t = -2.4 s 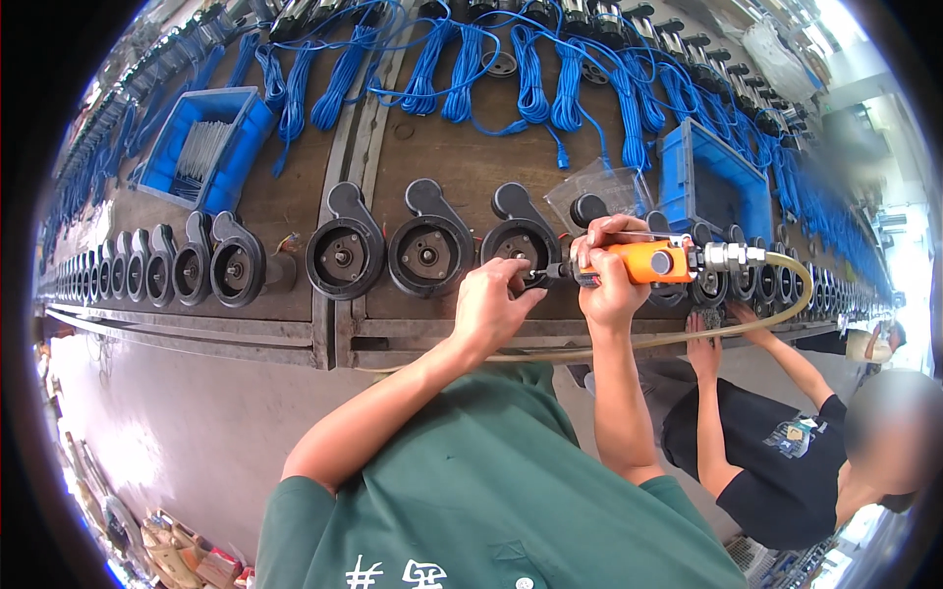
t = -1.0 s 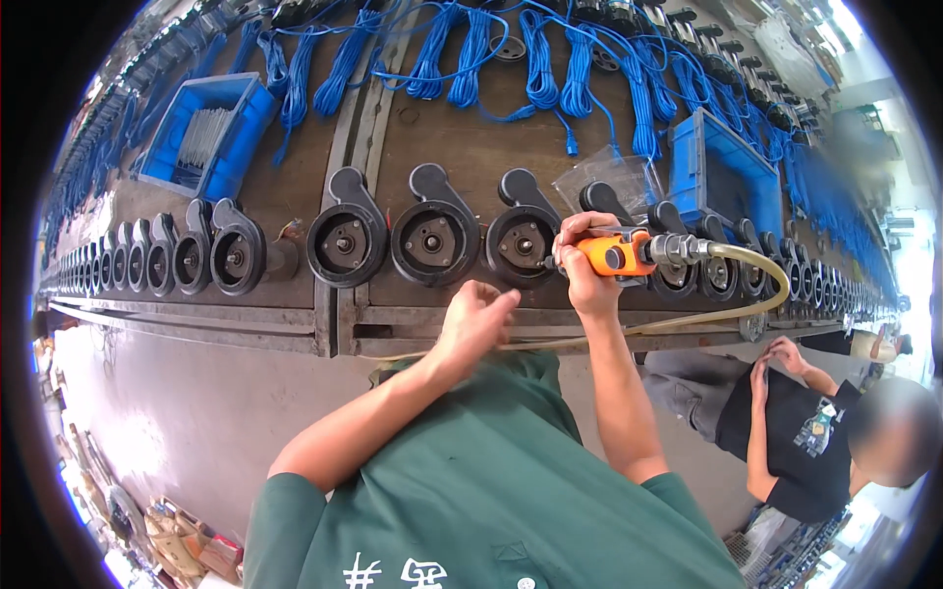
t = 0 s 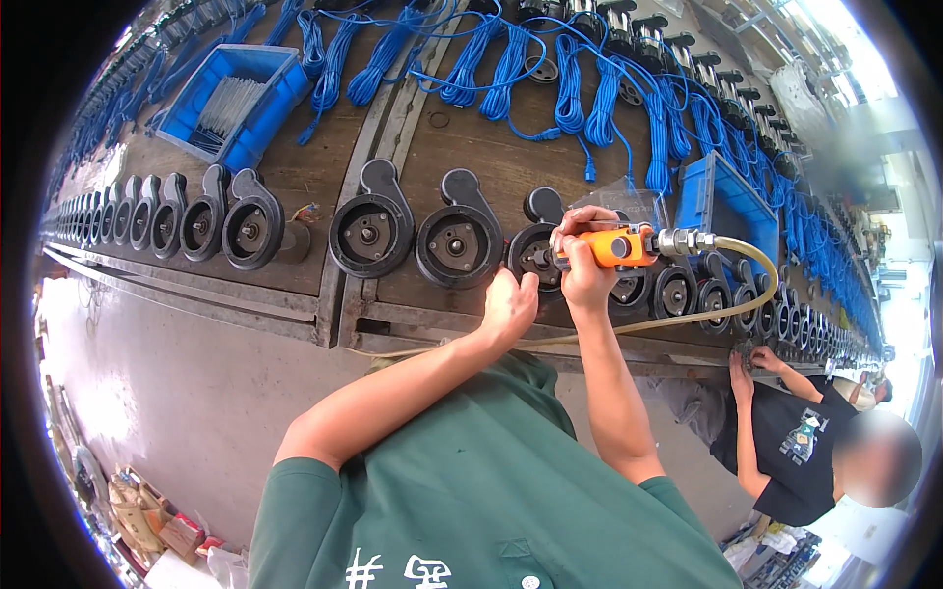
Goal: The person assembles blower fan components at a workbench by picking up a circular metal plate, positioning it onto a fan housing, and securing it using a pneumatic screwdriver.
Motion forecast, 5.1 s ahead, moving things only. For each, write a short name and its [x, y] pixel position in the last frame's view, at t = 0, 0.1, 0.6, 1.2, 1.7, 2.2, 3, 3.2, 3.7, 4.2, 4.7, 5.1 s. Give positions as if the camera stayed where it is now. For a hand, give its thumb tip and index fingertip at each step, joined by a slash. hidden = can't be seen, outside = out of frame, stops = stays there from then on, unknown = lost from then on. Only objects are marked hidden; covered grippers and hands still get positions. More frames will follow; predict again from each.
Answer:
orange pneumatic screwdriver: [613, 247] [611, 246] [576, 241] [576, 246] [641, 274] [636, 279] [629, 287] [627, 290] [647, 266] [632, 235] [637, 236] [629, 249]
left hand: [530, 277]/[513, 281] [530, 277]/[515, 283] [533, 274]/[520, 281] [535, 274]/[522, 280] [532, 274]/[518, 281] [532, 274]/[517, 279] [531, 275]/[518, 279] [531, 278]/[516, 279] [544, 281]/[532, 281] [547, 281]/[529, 274] [545, 280]/[522, 266] [552, 286]/[529, 273]
right hand: [569, 239]/[578, 217] [567, 239]/[576, 217] [532, 238]/[537, 216] [530, 241]/[538, 219] [599, 261]/[607, 240] [594, 267]/[603, 246] [584, 273]/[593, 257] [582, 275]/[592, 262] [597, 248]/[608, 220] [590, 222]/[597, 201] [592, 226]/[600, 202] [586, 237]/[592, 218]

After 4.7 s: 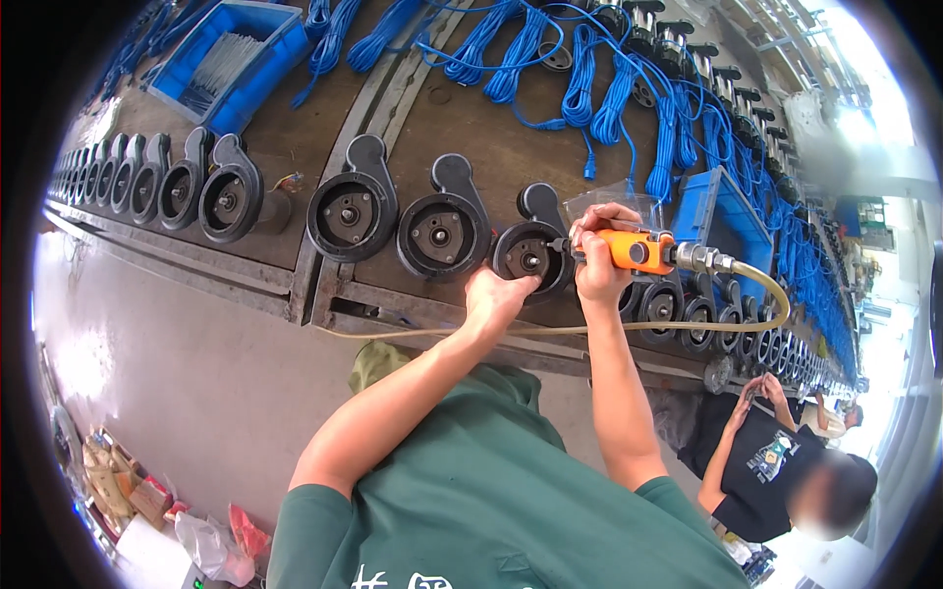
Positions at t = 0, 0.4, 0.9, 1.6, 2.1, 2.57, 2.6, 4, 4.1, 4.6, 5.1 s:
orange pneumatic screwdriver: [634, 252] [624, 266] [612, 277] [717, 302] [724, 350] [717, 328] [717, 326] [694, 268] [692, 267] [678, 253] [694, 300]
left hand: [530, 278]/[508, 260] [537, 286]/[514, 268] [539, 284]/[516, 266] [531, 310]/[525, 299] [597, 287]/[608, 264] [598, 300]/[609, 264] [595, 300]/[605, 264] [592, 300]/[584, 278] stops
right hand: [588, 233]/[600, 210] [580, 245]/[589, 227] [564, 261]/[573, 243] [683, 278]/[701, 256] [702, 332]/[717, 318] [690, 312]/[705, 296] [690, 310]/[704, 294] [658, 254]/[672, 241] [657, 253]/[670, 241] [646, 247]/[655, 237] [662, 289]/[672, 271]

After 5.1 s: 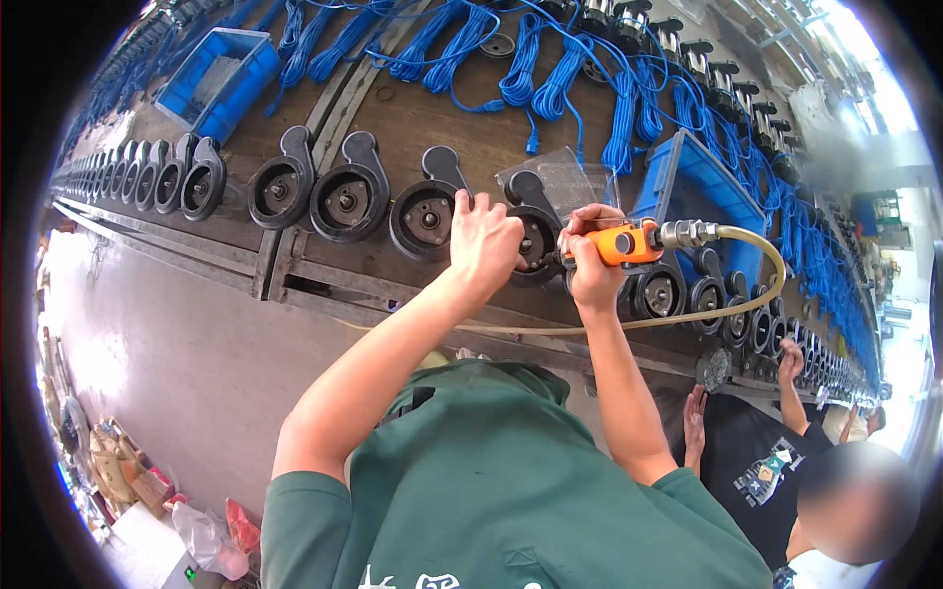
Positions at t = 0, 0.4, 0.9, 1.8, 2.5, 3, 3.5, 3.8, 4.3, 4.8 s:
orange pneumatic screwdriver: [617, 246] [618, 242] [577, 209] [551, 218] [617, 249] [609, 248] [604, 253] [589, 261] [598, 257] [595, 248]
left hand: [518, 264]/[508, 239] [514, 273]/[494, 253] [507, 257]/[492, 249] [514, 255]/[489, 238] [510, 256]/[493, 244] [510, 256]/[492, 238] [512, 255]/[492, 240] [510, 259]/[488, 240] [510, 255]/[492, 237] [509, 254]/[496, 246]
right hand: [575, 236]/[582, 212] [569, 231]/[580, 208] [528, 211]/[533, 188] [503, 223]/[507, 202] [569, 241]/[576, 216] [563, 242]/[569, 221] [553, 250]/[558, 229] [543, 259]/[546, 237] [551, 256]/[557, 235] [549, 250]/[555, 231]

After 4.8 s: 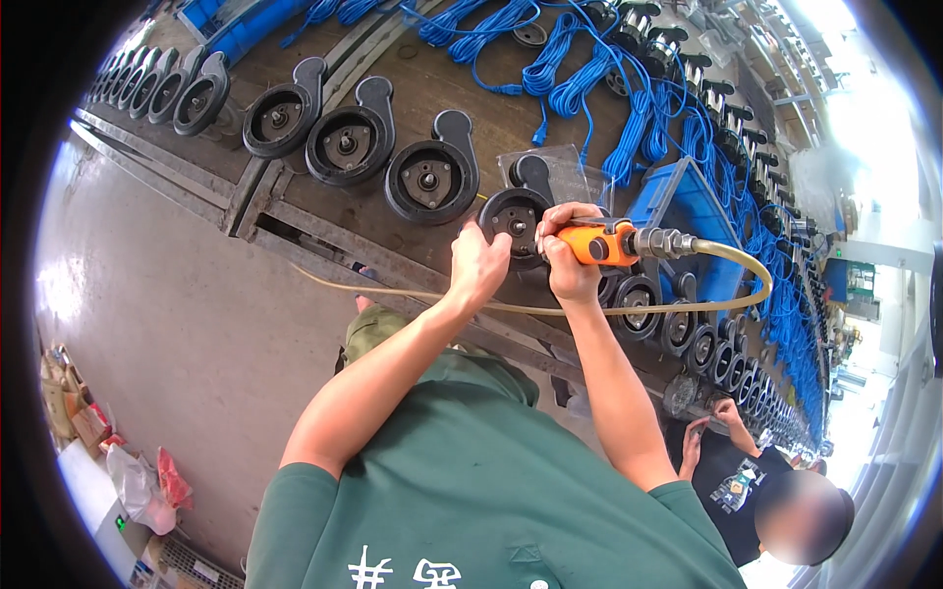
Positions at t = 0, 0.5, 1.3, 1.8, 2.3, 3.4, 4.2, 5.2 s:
orange pneumatic screwdriver: [595, 243] [597, 243] [594, 242] [608, 220] [582, 209] [668, 344] [686, 359] [657, 300]
left hand: [500, 235]/[486, 224] [502, 233]/[488, 224] [502, 235]/[488, 224] [501, 238]/[487, 218] [503, 237]/[490, 220] [490, 269]/[501, 228] [566, 285]/[586, 259] [566, 288]/[565, 260]
right hand: [548, 236]/[559, 217] [547, 236]/[558, 215] [546, 231]/[557, 208] [554, 207]/[565, 181] [529, 200]/[537, 178] [631, 310]/[656, 297] [659, 328]/[681, 318] [627, 274]/[645, 262]

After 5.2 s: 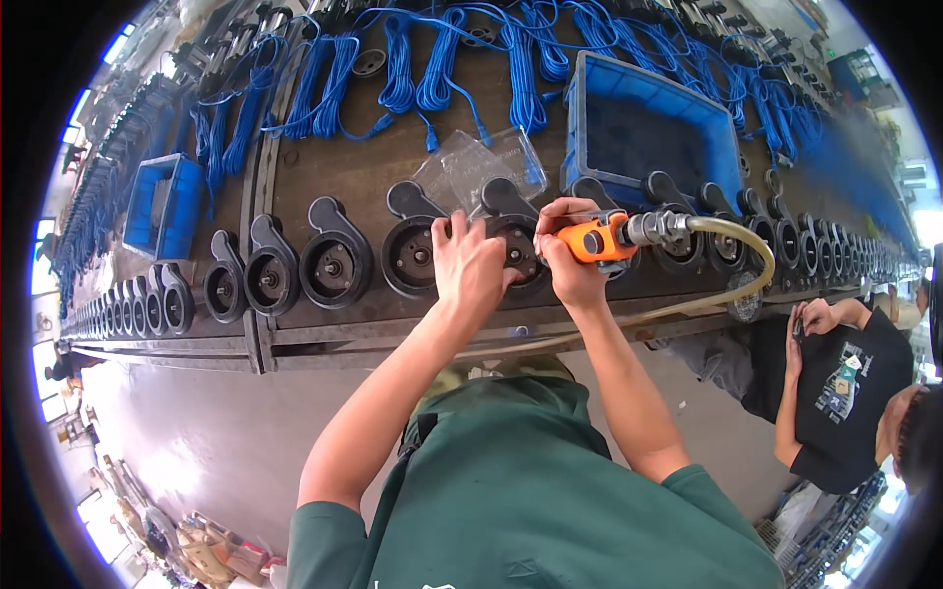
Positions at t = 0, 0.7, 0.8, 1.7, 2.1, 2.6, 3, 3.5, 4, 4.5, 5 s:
orange pneumatic screwdriver: [594, 241] [591, 204] [588, 201] [573, 194] [555, 174] [550, 171] [559, 178] [590, 220] [606, 233] stops
right hand: [542, 236]/[551, 211] [537, 202]/[548, 182] [534, 201]/[545, 182] [521, 199]/[529, 181] [511, 190]/[509, 175] [507, 188]/[508, 170] [514, 192]/[512, 178] [534, 224]/[539, 203] [554, 236]/[559, 214] stops

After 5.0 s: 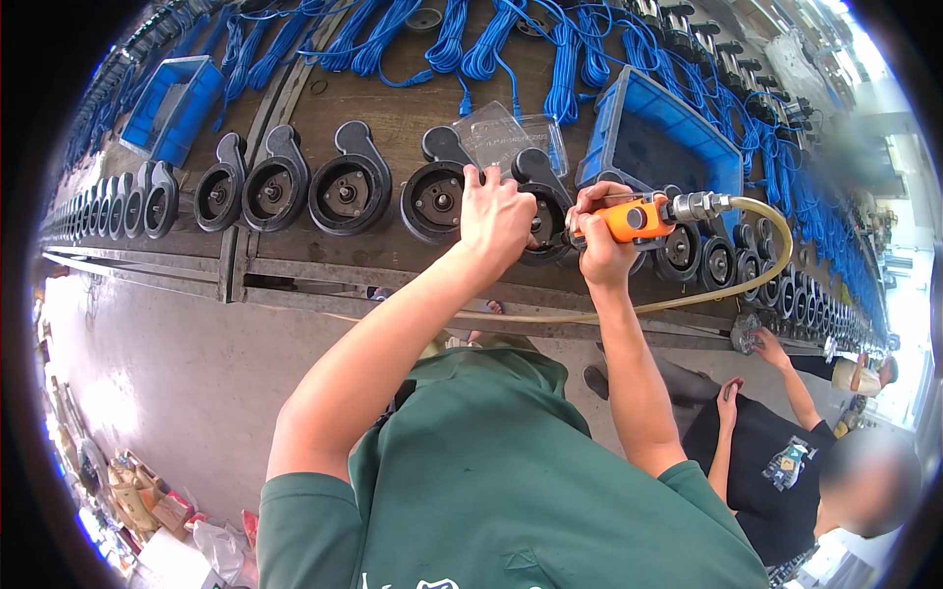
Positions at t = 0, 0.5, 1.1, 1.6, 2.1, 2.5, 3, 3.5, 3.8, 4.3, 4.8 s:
orange pneumatic screwdriver: [632, 219] [616, 228] [602, 196] [592, 189] [602, 186] [592, 190] [581, 195] [565, 192] [565, 191] [565, 189] [632, 229]
right hand: [585, 213]/[593, 193] [566, 221]/[577, 203] [548, 192]/[556, 167] [540, 189]/[547, 166] [550, 185]/[555, 163] [539, 191]/[544, 168] [529, 196]/[534, 174] [514, 199]/[520, 179] [516, 198]/[521, 177] [513, 193]/[517, 173] [587, 220]/[591, 195]

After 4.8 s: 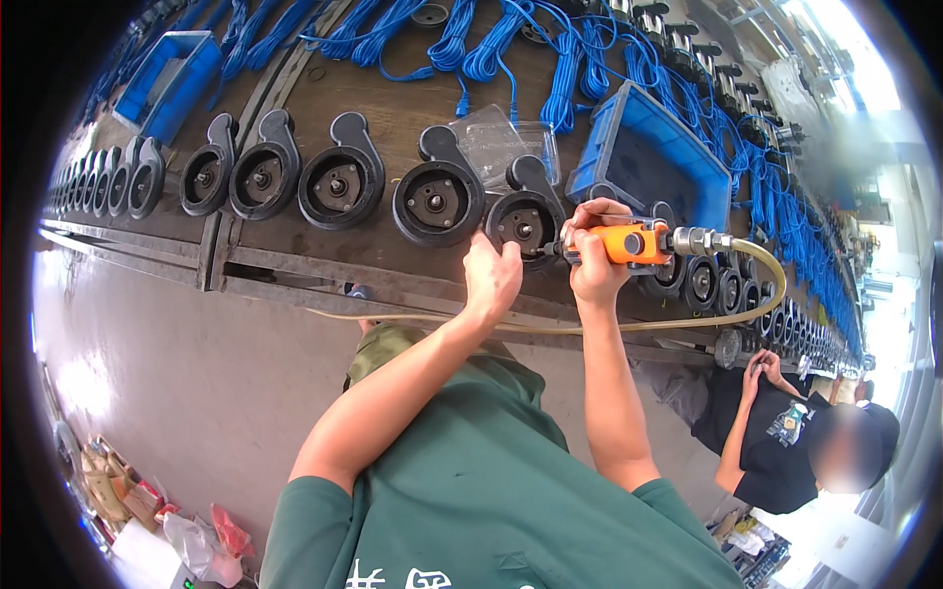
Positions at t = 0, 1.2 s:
orange pneumatic screwdriver: [626, 243] [600, 250]
right hand: [582, 231]/[588, 207] [552, 240]/[562, 223]

